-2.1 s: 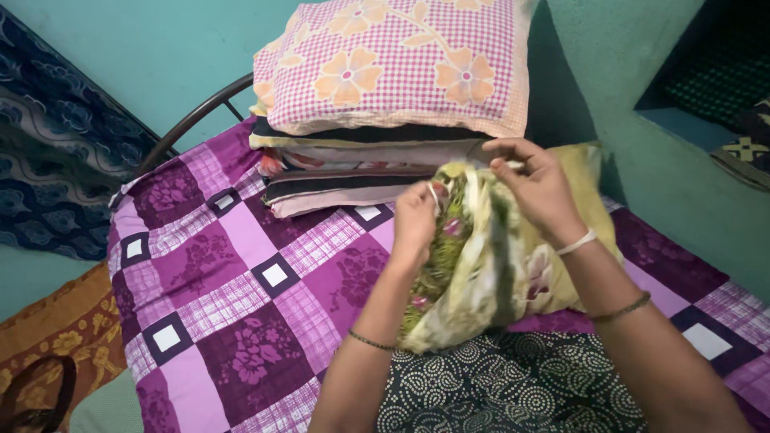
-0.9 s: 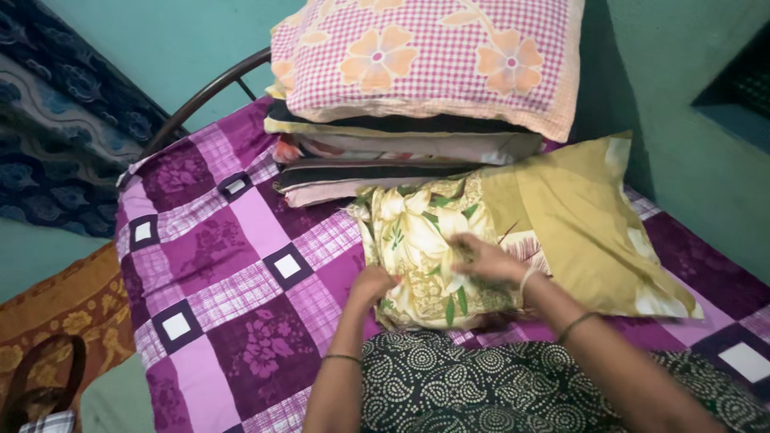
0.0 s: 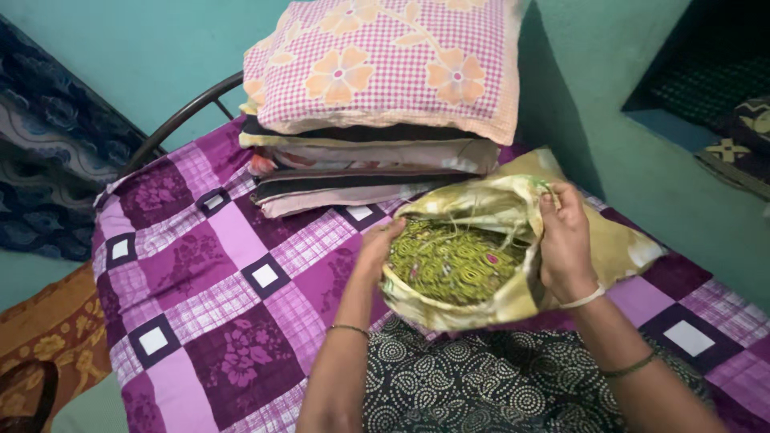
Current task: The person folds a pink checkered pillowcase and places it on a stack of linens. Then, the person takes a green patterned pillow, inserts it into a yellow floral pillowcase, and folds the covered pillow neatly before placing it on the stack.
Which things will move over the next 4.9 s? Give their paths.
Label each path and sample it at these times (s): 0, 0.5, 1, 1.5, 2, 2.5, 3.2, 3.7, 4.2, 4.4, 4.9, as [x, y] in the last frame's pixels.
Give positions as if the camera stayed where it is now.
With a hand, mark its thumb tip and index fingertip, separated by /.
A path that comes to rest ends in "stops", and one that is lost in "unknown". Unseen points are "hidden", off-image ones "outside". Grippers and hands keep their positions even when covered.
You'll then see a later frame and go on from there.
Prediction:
yellow floral pillowcase: [511, 235] [528, 262] [598, 282] [558, 150] [579, 145] [450, 198] [481, 262] [481, 216] [498, 236] [500, 236] [492, 243]
green patterned pillow: [455, 259] [537, 227] [617, 253] [681, 53] [501, 108] [393, 141] hidden hidden hidden hidden hidden
left hand: [407, 219]/[394, 217] [422, 146]/[420, 146] [504, 11]/[478, 39] outside outside [279, 46]/[269, 39] [404, 251]/[384, 243] [356, 212]/[347, 212] [453, 219]/[440, 203] [485, 275]/[480, 230] [492, 274]/[473, 214]
right hand: [541, 190]/[538, 181] [631, 197]/[625, 187] [544, 356]/[547, 258] [760, 184]/[737, 170] outside [381, 371]/[352, 351] [591, 238]/[610, 240] [599, 165]/[614, 155] [595, 214]/[640, 175] [518, 231]/[555, 197] [495, 228]/[530, 196]

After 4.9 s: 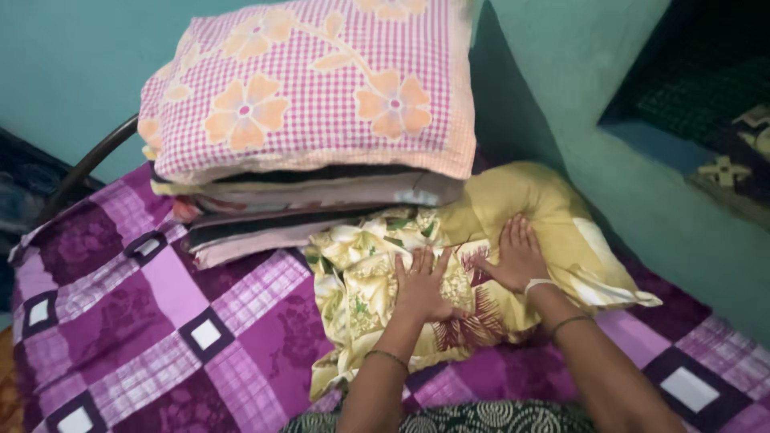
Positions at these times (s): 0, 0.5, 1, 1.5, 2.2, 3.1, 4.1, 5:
yellow floral pillowcase: [469, 277] [473, 287] [478, 283] [473, 289] [486, 303] [495, 302] [489, 308] [484, 310]
left hand: [469, 318]/[445, 247] [456, 376]/[434, 285] [461, 361]/[430, 272] [459, 357]/[430, 267] [406, 327]/[389, 299] [334, 294]/[334, 289] [397, 300]/[368, 269] [400, 391]/[372, 302]
right hand: [472, 258]/[510, 218] [498, 318]/[505, 276] [436, 250]/[453, 217] [517, 212]/[541, 182] [599, 306]/[639, 271] [342, 393]/[335, 357] [374, 296]/[379, 254] [370, 312]/[368, 268]

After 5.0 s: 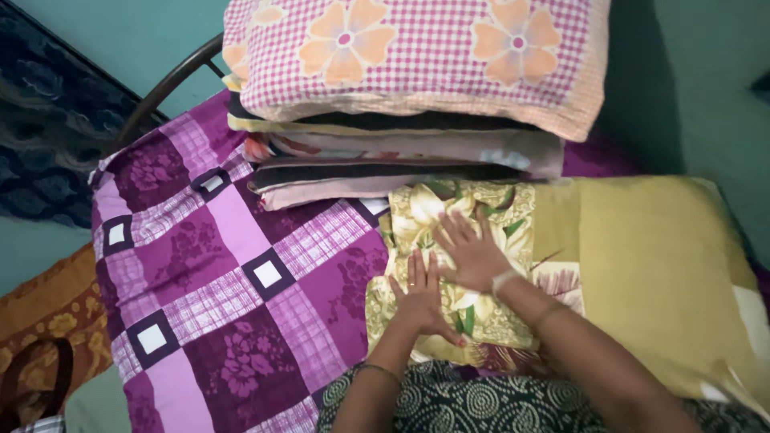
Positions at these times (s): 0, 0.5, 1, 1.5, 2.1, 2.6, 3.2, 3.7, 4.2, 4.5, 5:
yellow floral pillowcase: [559, 283] [569, 280] [576, 277] [580, 272] [577, 283] [579, 283] [562, 285] [597, 287] [585, 295] [581, 313] outside
left hand: [459, 352]/[435, 263] [545, 332]/[530, 241] [556, 324]/[522, 248] [555, 315]/[522, 232] [559, 326]/[518, 249] [521, 371]/[566, 309] [565, 313]/[546, 231] [524, 332]/[503, 263] [453, 295]/[407, 280] [388, 249]/[358, 238] [386, 234]/[367, 218]
right hand: [436, 272]/[436, 228] [544, 275]/[553, 225] [539, 269]/[524, 238] [580, 197]/[611, 160] [630, 241]/[686, 201] [639, 361]/[619, 295] [609, 211]/[666, 186] [494, 295]/[498, 244] [692, 294]/outside [672, 290]/[675, 253] [663, 226]/[672, 161]

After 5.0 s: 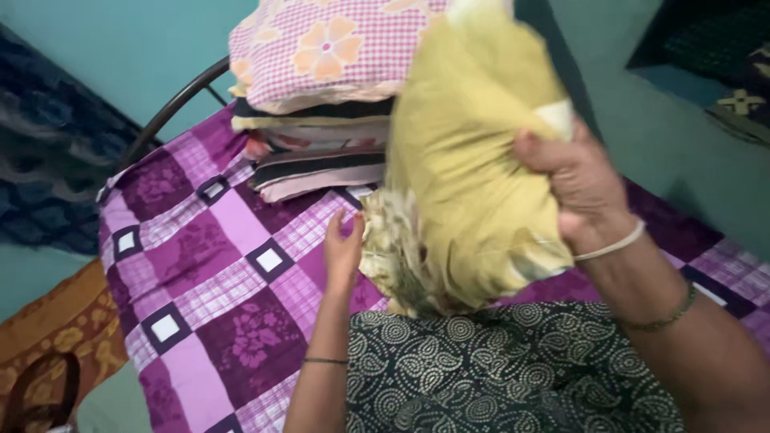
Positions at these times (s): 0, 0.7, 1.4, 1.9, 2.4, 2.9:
yellow floral pillowcase: [463, 180] [449, 228] [444, 231] [362, 218] stops
pink checkered pillow: [337, 51] [337, 51] [337, 51] [337, 51] [363, 29] [360, 138]
left hand: [360, 213]/[344, 206] [453, 274]/[442, 229] [369, 246]/[360, 239] [294, 225]/[250, 211] [262, 62]/[245, 96] [252, 212]/[250, 213]
right hand: [521, 152]/[522, 113] [474, 253]/[491, 214] [538, 230]/[545, 213] [475, 219]/[498, 199] [486, 50]/[487, 60] [460, 186]/[459, 183]

